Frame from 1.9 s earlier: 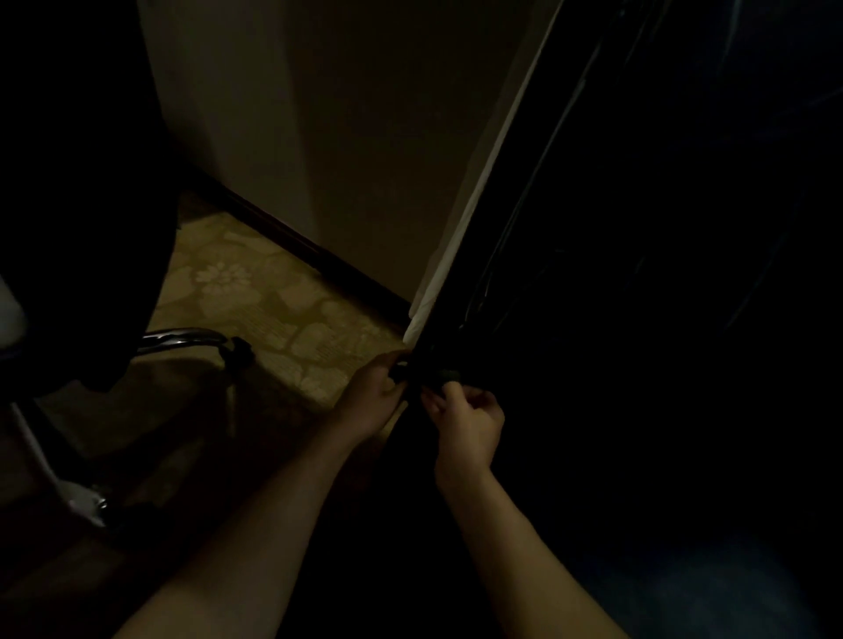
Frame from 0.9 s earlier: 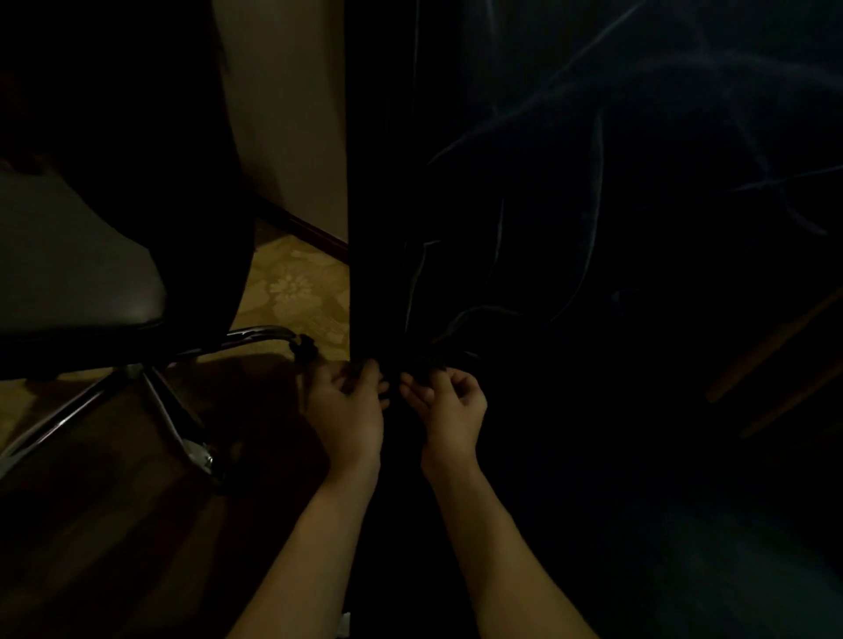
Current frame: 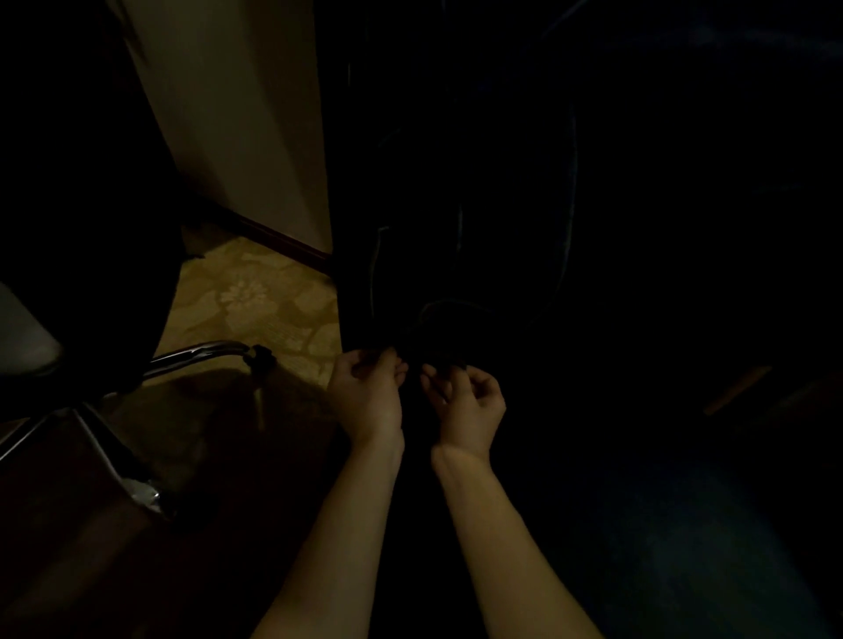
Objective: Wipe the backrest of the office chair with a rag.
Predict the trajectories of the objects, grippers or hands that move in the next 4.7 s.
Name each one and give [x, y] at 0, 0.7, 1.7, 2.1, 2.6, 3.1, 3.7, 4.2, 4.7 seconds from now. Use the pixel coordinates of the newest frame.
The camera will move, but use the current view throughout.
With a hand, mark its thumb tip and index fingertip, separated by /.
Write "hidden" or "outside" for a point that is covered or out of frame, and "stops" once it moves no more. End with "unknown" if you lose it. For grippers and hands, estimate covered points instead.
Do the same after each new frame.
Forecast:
dark green rag: [415, 354] [475, 341] [588, 369] [440, 310] [553, 340] [773, 420] [620, 359] [839, 430] [670, 363]
black office chair with scuffed backrest: [566, 224] [645, 194] [687, 216] [672, 206] [735, 221] [718, 228] [732, 225] stops
left hand: [389, 350]/[380, 347] [446, 341]/[437, 329] [560, 369]/[549, 358] [415, 306]/[416, 296] [531, 338]/[518, 321] [741, 414]/[710, 390] [588, 357]/[577, 343] [802, 414]/[771, 393] [638, 356]/[635, 348]
right hand: [449, 368]/[455, 368] [509, 358]/[517, 356] [627, 385]/[638, 383] [457, 322]/[453, 313] [582, 350]/[576, 342] [808, 434]/[804, 425] [659, 373]/[657, 369] outside [710, 371]/[697, 363]

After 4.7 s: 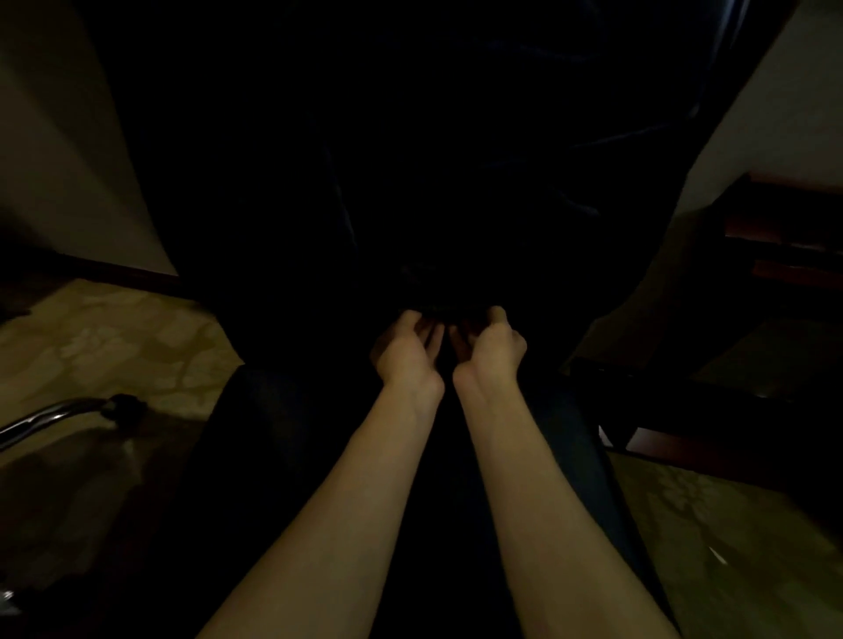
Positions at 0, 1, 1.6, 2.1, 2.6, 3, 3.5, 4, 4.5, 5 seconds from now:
dark green rag: [452, 312] [359, 302] [567, 319] [415, 299] [219, 296] [228, 327] [210, 355] [120, 426] [5, 549] outside
black office chair with scuffed backrest: [421, 191] [421, 191] [421, 191] [421, 191] [390, 166] [381, 137] [340, 149] [257, 190] [120, 304] outside
left hand: [425, 312]/[425, 306] [328, 303]/[324, 296] [532, 310]/[525, 305] [385, 303]/[386, 298] [180, 297]/[184, 289] [198, 315]/[205, 289] [184, 358]/[182, 311] [117, 436]/[96, 388] [9, 560]/outside outside
right hand: [481, 311]/[473, 306] [388, 302]/[378, 296] [591, 323]/[586, 315] [446, 294]/[441, 291] [250, 296]/[254, 296] [247, 328]/[255, 327] [244, 372]/[258, 363] [159, 431]/[158, 426] [61, 543]/[48, 546] outside

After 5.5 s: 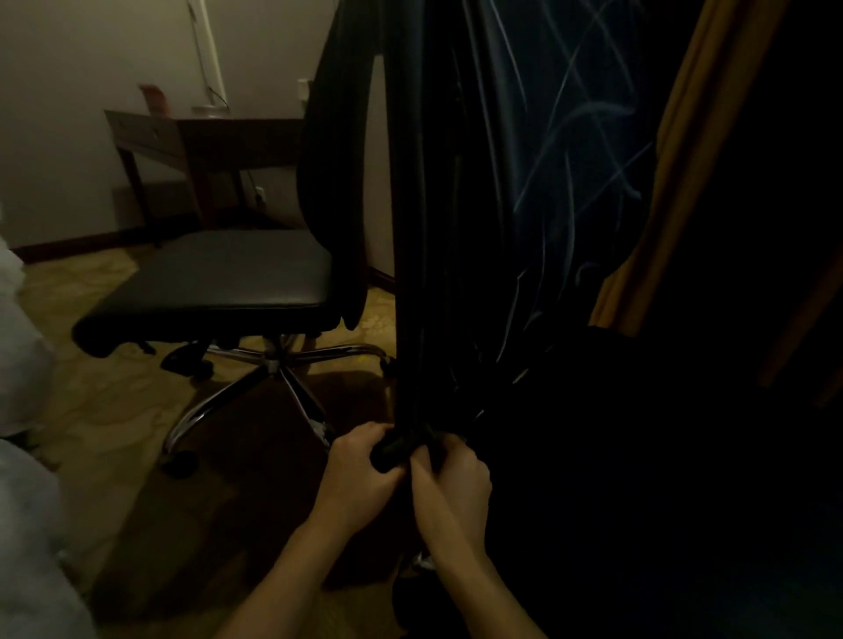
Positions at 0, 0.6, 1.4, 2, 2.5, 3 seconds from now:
dark green rag: [410, 444] [400, 434] [406, 364] [403, 424] [394, 402] [388, 424]
black office chair with scuffed backrest: [520, 264] [501, 264] [494, 255] stops
left hand: [413, 452]/[412, 434] [396, 447]/[399, 405] [400, 382]/[400, 360] [408, 447]/[399, 400] [398, 405]/[379, 364] [377, 444]/[377, 433]
right hand: [422, 439]/[419, 431] [406, 437]/[408, 416] [400, 393]/[405, 363] [399, 456]/[428, 416] [383, 453]/[426, 397] [379, 451]/[422, 397]

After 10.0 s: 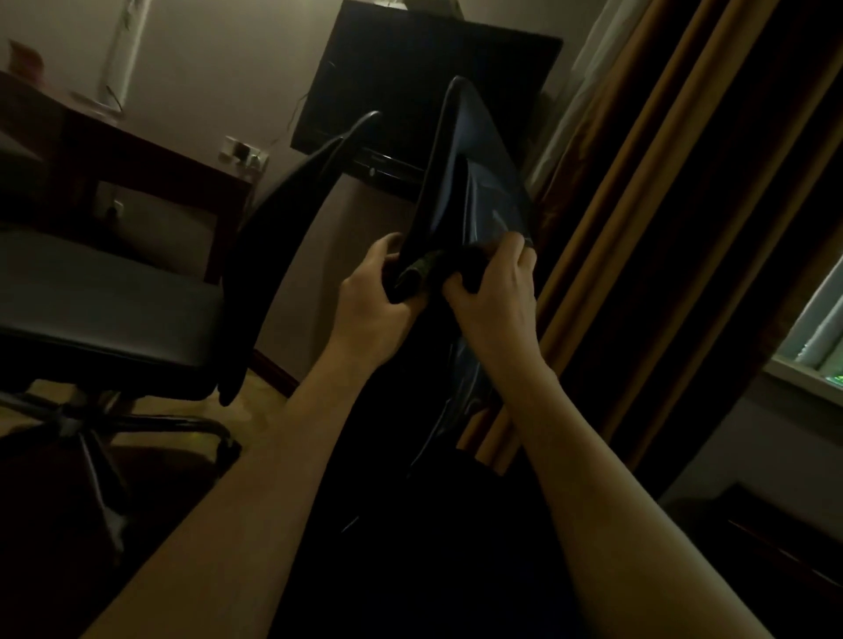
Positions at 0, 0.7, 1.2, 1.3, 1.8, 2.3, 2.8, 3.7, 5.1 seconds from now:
dark green rag: [436, 269] [409, 364] [441, 344] [426, 369] [420, 371] [395, 419] [359, 456] [380, 458] [377, 423]
black office chair with scuffed backrest: [454, 336] [455, 315] [460, 304] [453, 298] [451, 313] [450, 326] [445, 346] [448, 332] [451, 345]
left hand: [427, 289]/[403, 234] [402, 373]/[383, 335] [431, 359]/[395, 343] [420, 387]/[391, 345] [403, 391]/[388, 384] [392, 443]/[368, 390] [362, 467]/[348, 437] [394, 474]/[352, 448] [387, 443]/[347, 418]
right hand: [450, 266]/[485, 248] [433, 372]/[455, 360] [467, 347]/[487, 334] [458, 377]/[476, 363] [456, 374]/[476, 369] [416, 429]/[447, 404] [382, 461]/[396, 444] [416, 449]/[428, 439] [408, 421]/[424, 415]

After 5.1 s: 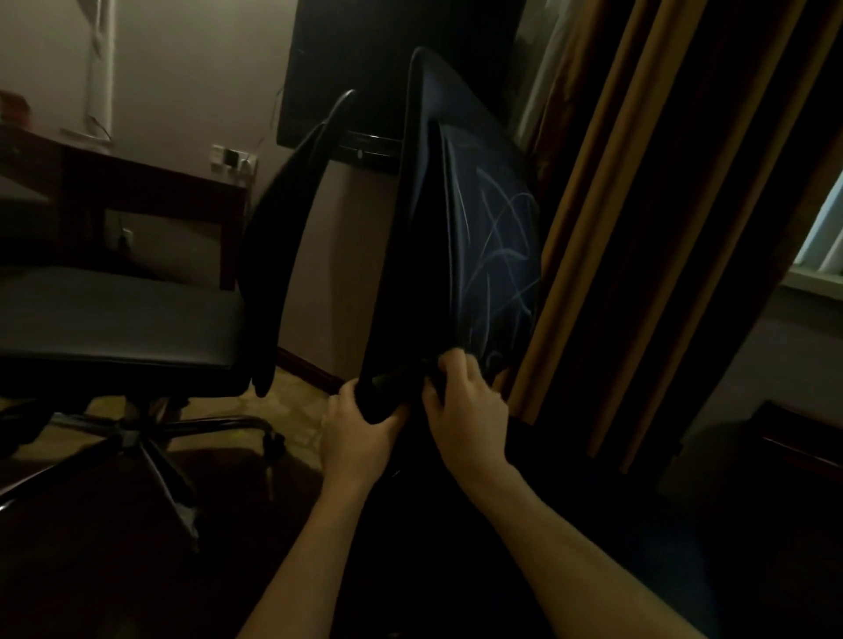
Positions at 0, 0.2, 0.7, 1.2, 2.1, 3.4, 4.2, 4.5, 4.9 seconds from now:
dark green rag: [399, 383] [384, 414] [412, 244] [423, 171] [360, 382] [642, 510] [677, 571] [671, 601] [706, 623]
black office chair with scuffed backrest: [457, 303] [457, 304] [457, 304] [453, 302] [477, 316] [454, 351] [553, 379] [612, 399] [676, 432]
left hand: [411, 399]/[372, 386] [389, 424]/[366, 390] [414, 255]/[395, 274] [419, 177]/[408, 183] [363, 395]/[361, 381] [633, 492]/[632, 494] [663, 536]/[660, 550] [656, 560]/[646, 568] [698, 594]/[693, 600]
right hand: [427, 377]/[441, 369] [398, 420]/[409, 406] [435, 230]/[446, 220] [443, 157]/[450, 150] [378, 398]/[381, 389] [650, 505]/[652, 501] [691, 568]/[706, 574] [702, 595]/[712, 599] [729, 631]/outside

